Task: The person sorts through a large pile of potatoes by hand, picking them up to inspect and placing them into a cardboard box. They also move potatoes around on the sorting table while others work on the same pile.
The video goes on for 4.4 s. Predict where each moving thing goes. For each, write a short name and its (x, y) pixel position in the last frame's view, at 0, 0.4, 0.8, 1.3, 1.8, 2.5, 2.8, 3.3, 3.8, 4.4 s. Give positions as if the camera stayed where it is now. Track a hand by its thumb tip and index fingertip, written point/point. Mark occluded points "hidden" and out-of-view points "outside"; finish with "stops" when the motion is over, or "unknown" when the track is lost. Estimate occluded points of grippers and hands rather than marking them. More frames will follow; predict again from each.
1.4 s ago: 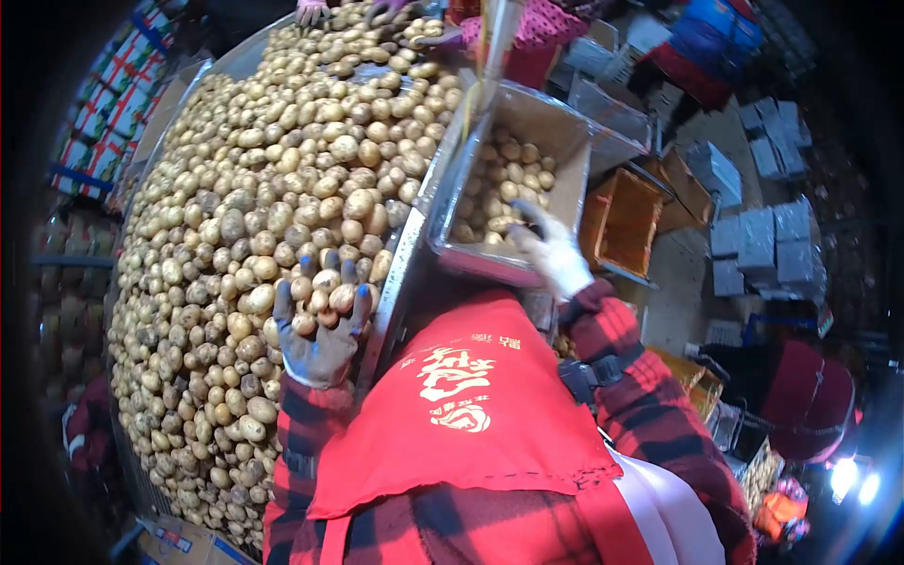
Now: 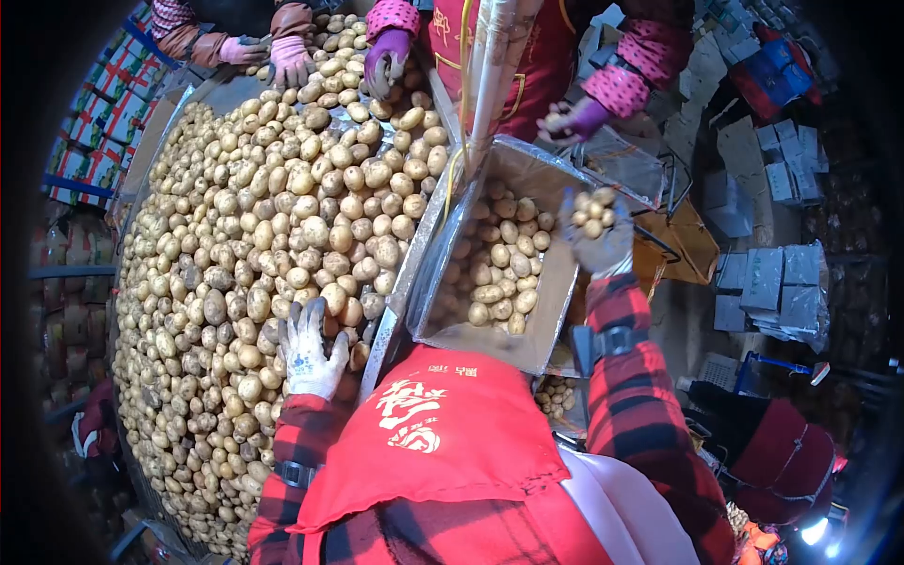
smooth round yellow potato: hidden hidden hidden hidden hidden hidden hidden hidden (248, 206) (313, 285)
left hand: (342, 340)/(319, 301) (344, 341)/(318, 302) (328, 343)/(316, 311) (261, 381)/(232, 362) (259, 359)/(232, 339) (253, 351)/(225, 340) (253, 350)/(224, 339) (252, 345)/(224, 337) (253, 342)/(227, 334) (228, 265)/(226, 252)
right hand: (617, 193)/(604, 202) (632, 180)/(631, 176) (390, 329)/(372, 302) (283, 243)/(260, 225) (234, 192)/(211, 186) (290, 225)/(272, 205) (314, 290)/(291, 276) (243, 271)/(235, 261) (248, 218)/(242, 200) (300, 271)/(296, 263)

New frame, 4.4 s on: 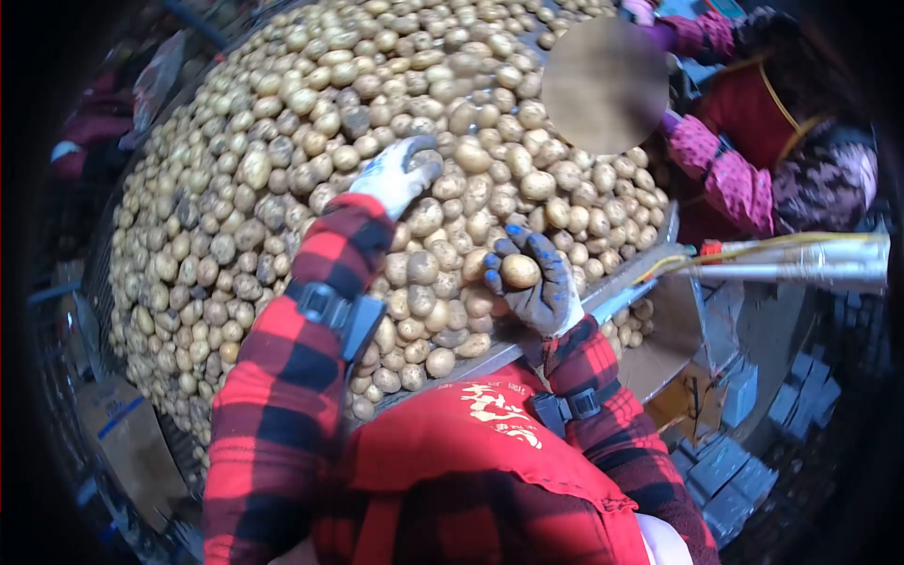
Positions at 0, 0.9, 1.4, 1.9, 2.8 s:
left hand: (434, 163)/(431, 142) (484, 282)/(500, 253) (417, 281)/(424, 247) (428, 286)/(423, 238) (436, 282)/(422, 237)
right hand: (523, 251)/(512, 232) (616, 374)/(629, 352) (616, 333)/(632, 309) (490, 195)/(467, 159) (474, 55)/(474, 19)

